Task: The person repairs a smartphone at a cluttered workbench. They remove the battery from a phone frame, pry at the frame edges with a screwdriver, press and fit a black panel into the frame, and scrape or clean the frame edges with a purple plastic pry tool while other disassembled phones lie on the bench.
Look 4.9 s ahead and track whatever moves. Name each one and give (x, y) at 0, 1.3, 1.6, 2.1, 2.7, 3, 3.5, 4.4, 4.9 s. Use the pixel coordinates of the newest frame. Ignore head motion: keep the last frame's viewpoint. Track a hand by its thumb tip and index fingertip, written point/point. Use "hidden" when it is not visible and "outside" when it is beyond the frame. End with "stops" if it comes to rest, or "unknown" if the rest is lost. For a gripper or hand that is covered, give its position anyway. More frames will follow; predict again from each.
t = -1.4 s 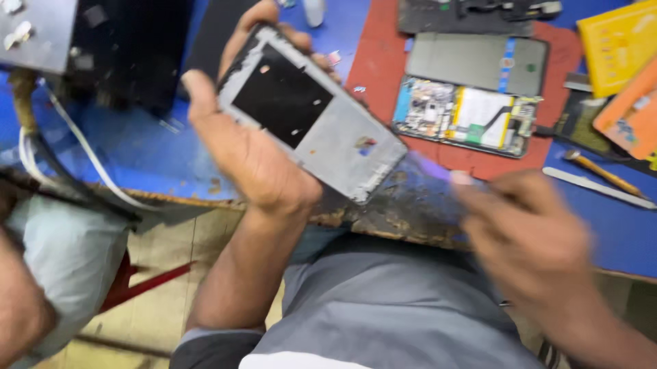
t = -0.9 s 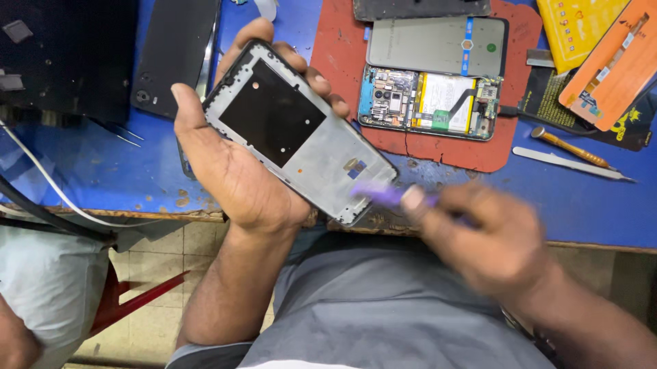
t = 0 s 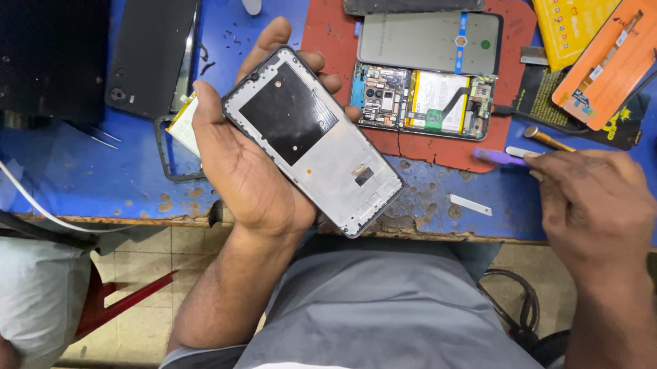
silver phone frame with black panel: (311, 141) (356, 208) (406, 305) (393, 254) (384, 214) (405, 213) (390, 204) stops
purple plastic brush tool: (524, 161) (557, 165) stops
small flat metal blade: (470, 205) (503, 175) (459, 178) (458, 166) (491, 164) (408, 179) (372, 168) (375, 159) (376, 161)
left hand: (192, 88)/(280, 45) (264, 134)/(382, 100) (326, 285)/(487, 233) (359, 256)/(513, 225) (286, 173)/(372, 105) (330, 213)/(381, 127) (330, 210)/(374, 134) (330, 213)/(375, 139) (331, 216)/(375, 142)
right hand: (541, 169)/(541, 165) (507, 187)/(521, 179) (470, 186)/(474, 171) (473, 176)/(476, 161) (489, 169)/(501, 163) (427, 187)/(437, 175) (385, 175)/(390, 164) (389, 164)/(396, 153) (391, 165)/(396, 155)

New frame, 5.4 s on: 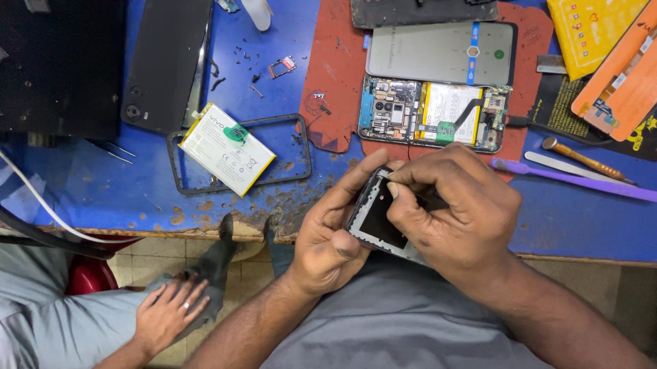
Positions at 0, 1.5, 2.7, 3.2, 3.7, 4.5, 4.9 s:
silver phone frame with black panel: (394, 221) (397, 218) (391, 217) (414, 222) (395, 214) (435, 221) (364, 182)
purple plastic brush tool: (575, 180) (575, 180) (575, 180) (575, 180) (575, 180) (448, 176) (567, 174)
small flat metal blade: (384, 176) (384, 180) (398, 181) (466, 193) (504, 196) (505, 208) (505, 213)
left hand: (340, 239)/(381, 156) (352, 246)/(375, 155) (362, 258)/(367, 161) (358, 263)/(360, 170) (341, 252)/(326, 154) (360, 262)/(380, 138) (255, 234)/(287, 99)
right hand: (397, 183)/(407, 177) (395, 185)/(396, 171) (398, 187)/(417, 190) (462, 201)/(480, 204) (511, 209)/(521, 200) (444, 194)/(451, 174) (555, 184)/(571, 177)

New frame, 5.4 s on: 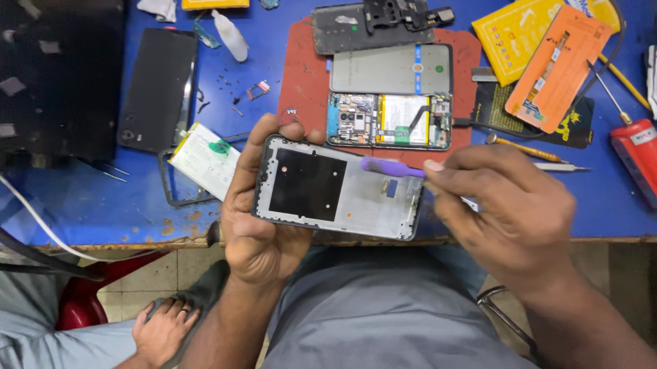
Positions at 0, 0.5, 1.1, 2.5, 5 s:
silver phone frame with black panel: (340, 189) (324, 177) (340, 187) (314, 248) (528, 65)
purple plastic brush tool: (436, 174) (459, 180) (377, 225) (497, 159) (506, 161)
left hand: (271, 219)/(275, 124) (256, 216)/(248, 123) (279, 231)/(277, 133) (236, 185)/(347, 150) unknown
right hand: (439, 181)/(442, 170) (464, 200)/(467, 188) (393, 247)/(383, 223) (497, 169)/(498, 162) (536, 112)/(583, 65)

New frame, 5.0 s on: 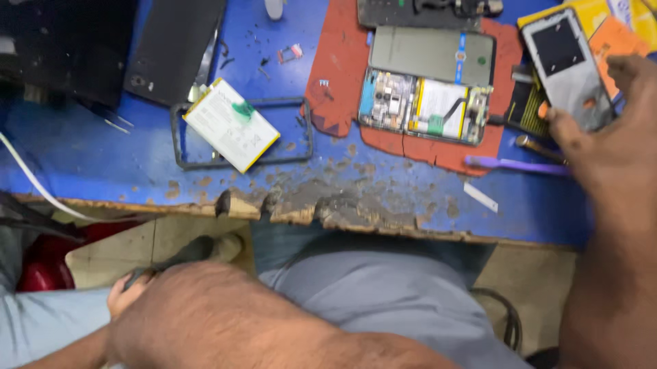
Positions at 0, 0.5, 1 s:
right hand: (561, 120)/(617, 79) (575, 122)/(587, 109) (568, 174)/(637, 133)

